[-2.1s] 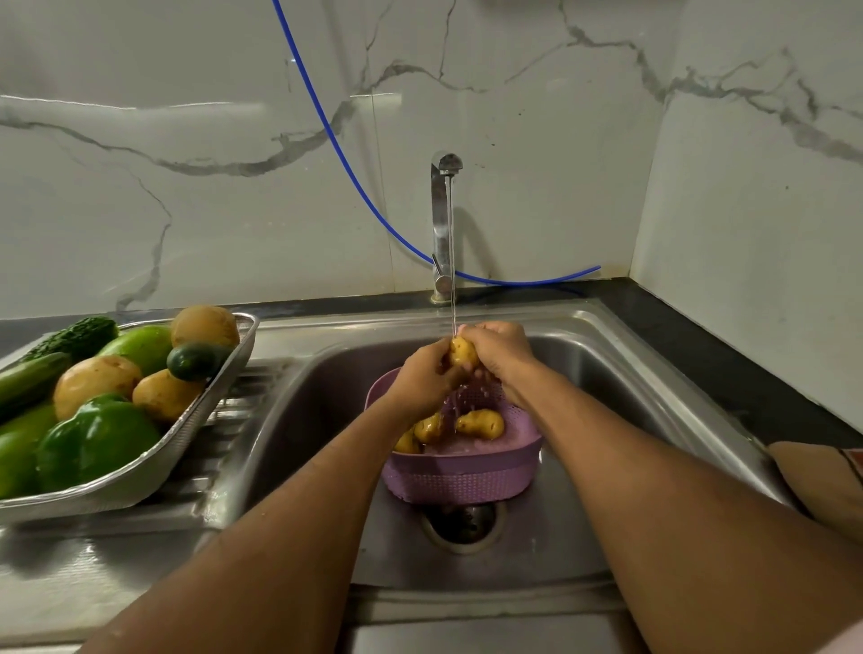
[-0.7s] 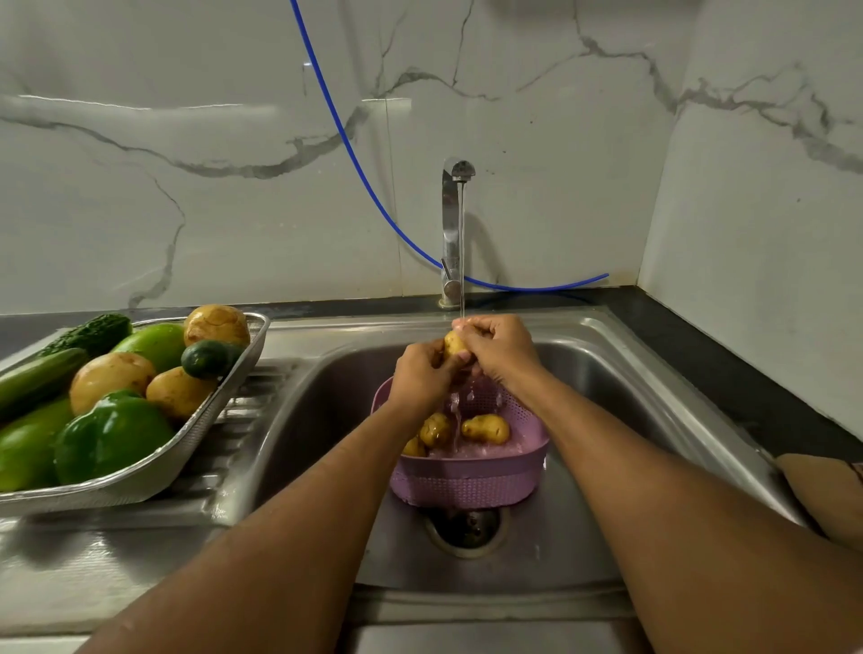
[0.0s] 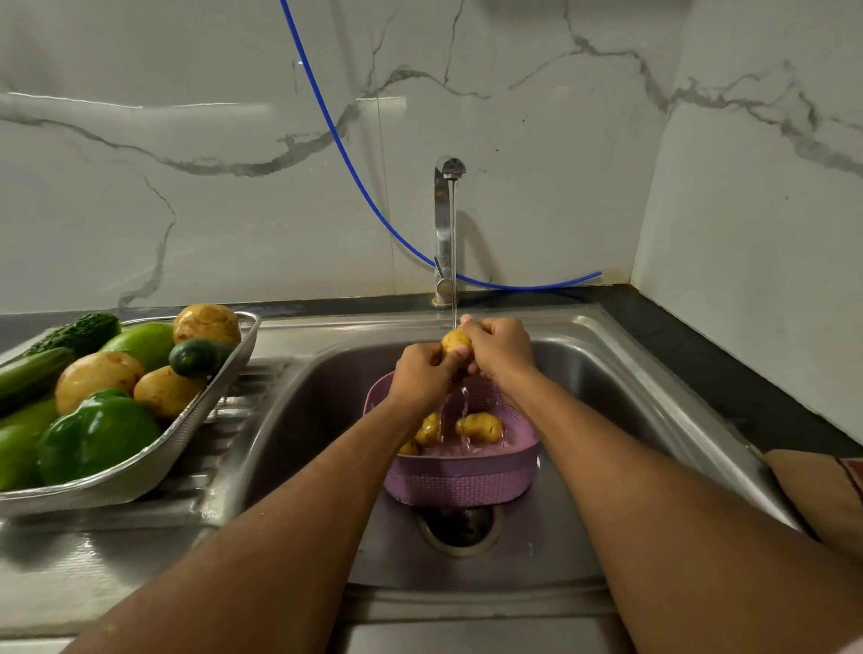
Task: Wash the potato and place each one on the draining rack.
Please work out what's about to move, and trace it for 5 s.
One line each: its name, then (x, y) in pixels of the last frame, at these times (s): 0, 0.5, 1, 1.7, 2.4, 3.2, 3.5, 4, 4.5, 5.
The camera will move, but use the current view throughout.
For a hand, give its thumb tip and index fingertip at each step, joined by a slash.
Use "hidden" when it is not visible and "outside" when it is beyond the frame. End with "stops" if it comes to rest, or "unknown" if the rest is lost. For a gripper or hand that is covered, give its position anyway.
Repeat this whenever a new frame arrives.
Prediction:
small oval yellow potato: (456, 342) (461, 347) (448, 342) (450, 346) (447, 349) (457, 355) (468, 361) (465, 363) (463, 359) (461, 354)
left hand: (460, 347)/(467, 362) (460, 351)/(476, 359) (451, 348)/(466, 354) (428, 330)/(464, 364) (425, 337)/(450, 363) (435, 339)/(449, 355) (455, 348)/(466, 357) (448, 348)/(464, 354) (452, 335)/(455, 355) (440, 358)/(450, 373)
right hand: (466, 316)/(464, 330) (465, 323)/(459, 324) (452, 327)/(454, 319) (439, 324)/(439, 318) (441, 342)/(439, 333) (453, 368)/(457, 343) (462, 375)/(462, 356) (458, 374)/(459, 366) (466, 341)/(466, 367) (452, 356)/(452, 372)

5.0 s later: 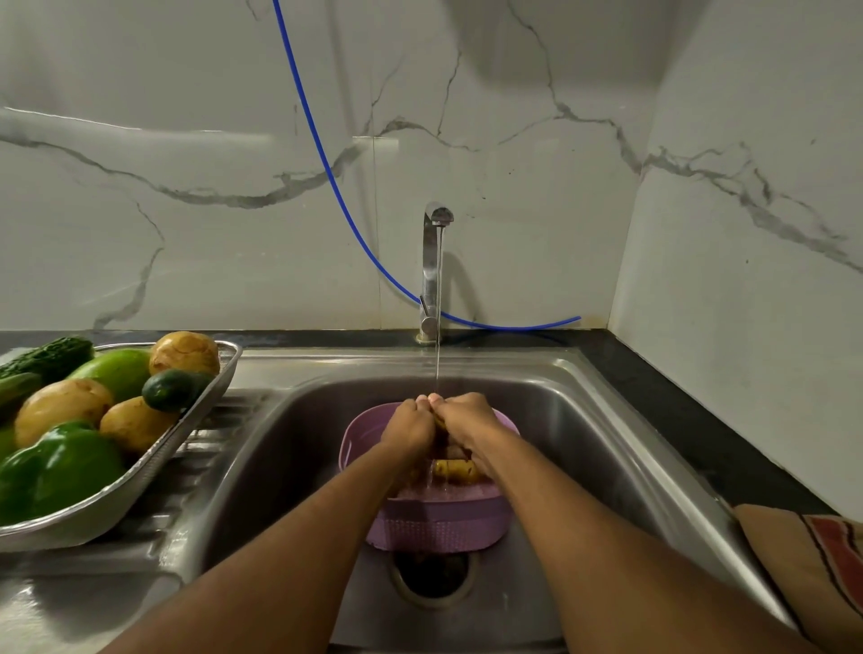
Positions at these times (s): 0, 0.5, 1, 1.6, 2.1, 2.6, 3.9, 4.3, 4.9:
small oval yellow potato: (441, 394) (440, 390) (441, 399) (431, 401) (447, 392) (443, 393) (417, 394) (402, 372) (373, 327)
left hand: (421, 396)/(430, 412) (443, 380)/(447, 401) (429, 376)/(436, 385) (410, 374)/(432, 383) (438, 366)/(447, 370) (432, 371)/(442, 371) (416, 408)/(422, 398) (394, 416)/(394, 424) (378, 335)/(369, 322)
right hand: (432, 395)/(431, 411) (452, 374)/(445, 395) (439, 374)/(432, 382) (423, 378)/(427, 381) (437, 371)/(433, 369) (438, 367)/(437, 369) (432, 406)/(422, 376) (414, 397)/(418, 430) (418, 388)/(411, 389)

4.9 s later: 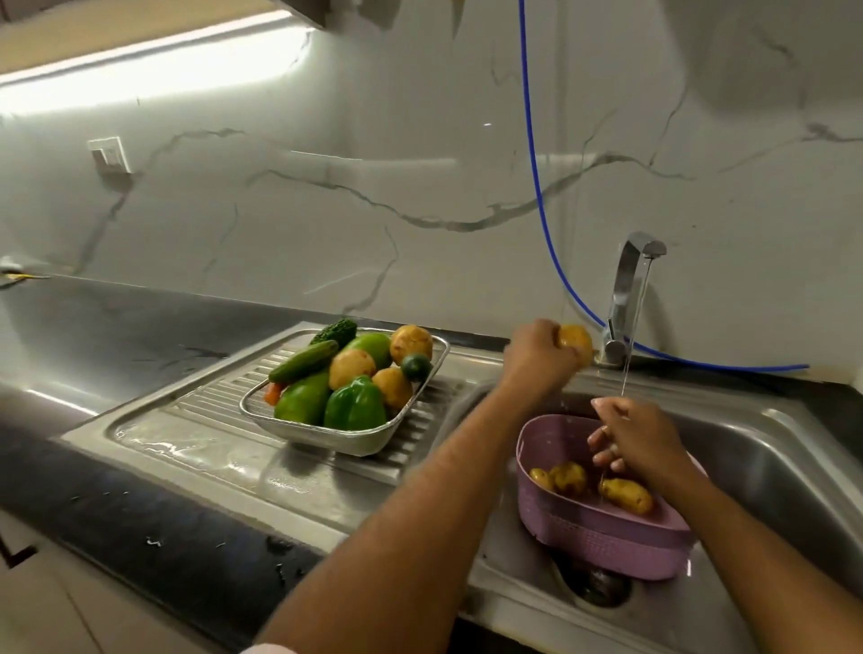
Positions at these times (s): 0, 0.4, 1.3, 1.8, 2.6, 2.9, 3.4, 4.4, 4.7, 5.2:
small oval yellow potato: (574, 342) (386, 313) (394, 356) stops
elongated knobbly yellow potato: (626, 495) (626, 495) (626, 495) (612, 481) (625, 434) (624, 424) (621, 424) (614, 428) (612, 429) (617, 436)
left hand: (576, 350)/(567, 337) (394, 317)/(379, 301) (611, 425)/(608, 418) (604, 498)/(609, 506) (616, 407)/(620, 414) (620, 404)/(635, 405) (620, 390)/(623, 407) (620, 414)/(631, 421) (602, 389)/(615, 410) (610, 396)/(623, 418)
right hand: (601, 404)/(593, 404) (591, 435)/(585, 430) (627, 441)/(624, 457) (608, 484)/(620, 480) (622, 453)/(619, 416) (625, 448)/(618, 406) (620, 444)/(614, 411) (631, 450)/(616, 409) (621, 446)/(607, 418) (621, 459)/(608, 428)

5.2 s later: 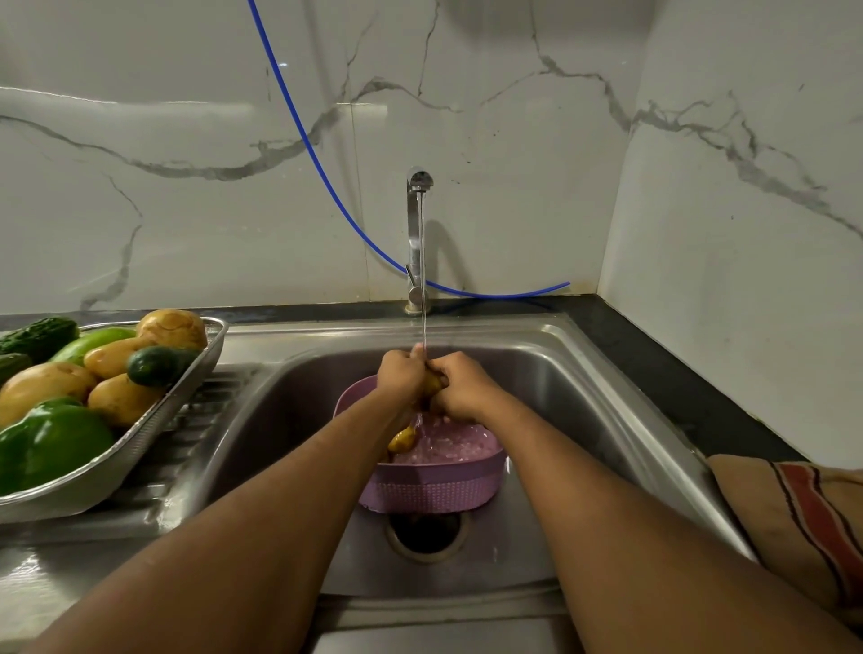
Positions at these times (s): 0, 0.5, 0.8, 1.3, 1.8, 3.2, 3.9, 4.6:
elongated knobbly yellow potato: (430, 383) (444, 378) (434, 374) (432, 358) hidden (412, 359) (415, 355) (416, 350)
left hand: (417, 345)/(431, 364) (433, 354)/(440, 368) (414, 328)/(429, 353) (415, 333)/(425, 354) (409, 314)/(428, 348) (374, 324)/(398, 355) (387, 329)/(414, 364) (386, 327)/(408, 364)
right hand: (434, 405)/(420, 378) (443, 402)/(431, 391) (439, 407)/(426, 386) (441, 336)/(423, 340) (426, 325)/(430, 346) (401, 347)/(412, 341) (421, 331)/(416, 345) (431, 339)/(423, 347)

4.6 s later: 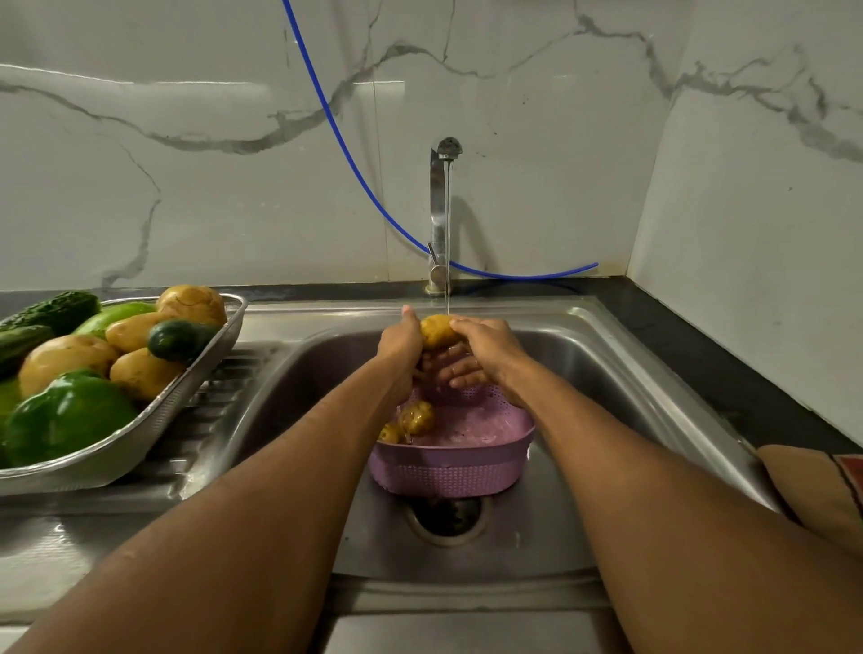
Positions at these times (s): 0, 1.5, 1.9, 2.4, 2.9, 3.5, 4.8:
elongated knobbly yellow potato: (440, 330) (450, 333) hidden hidden hidden hidden (447, 350)
left hand: (408, 307)/(431, 345) (432, 308)/(442, 343) (448, 319)/(466, 365) (450, 308)/(473, 338) (438, 336)/(447, 357) (441, 333)/(457, 363) (433, 334)/(433, 347)
right hand: (455, 319)/(446, 328) (459, 304)/(450, 326) (459, 321)/(450, 344) (440, 303)/(427, 321) (429, 319)/(411, 348) (445, 305)/(435, 342) (450, 339)/(451, 359)

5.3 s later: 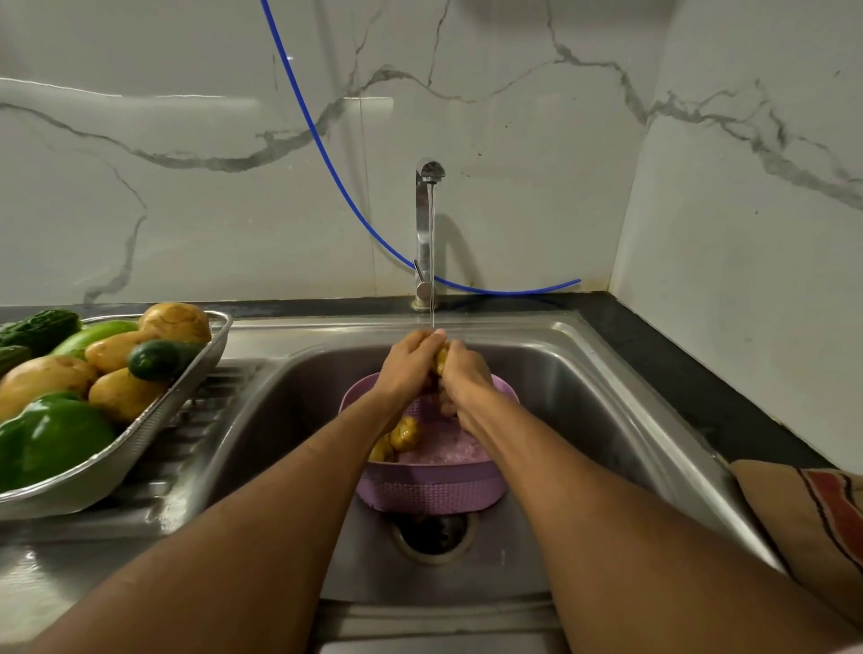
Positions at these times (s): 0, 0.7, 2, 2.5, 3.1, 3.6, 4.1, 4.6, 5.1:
elongated knobbly yellow potato: (441, 357) (409, 337) (36, 300) (39, 316) (43, 334) stops
small round yellow potato: (405, 433) (405, 433) (405, 433) (402, 433) (436, 369) (438, 351) (444, 341) (438, 357) (433, 353)
left hand: (440, 330)/(447, 336) (386, 301)/(405, 337) (81, 316)/(77, 295) (139, 300)/(130, 244) (437, 374)/(435, 362) (436, 350)/(440, 334) (449, 333)/(451, 340) (425, 336)/(442, 336) (417, 359)/(426, 344)
right hand: (456, 341)/(434, 371) (430, 309)/(421, 352) (382, 460)/(399, 457) (396, 464)/(410, 448) (444, 361)/(432, 367) (441, 333)/(454, 351) (457, 324)/(439, 347) (442, 333)/(437, 339) (429, 348)/(438, 337)

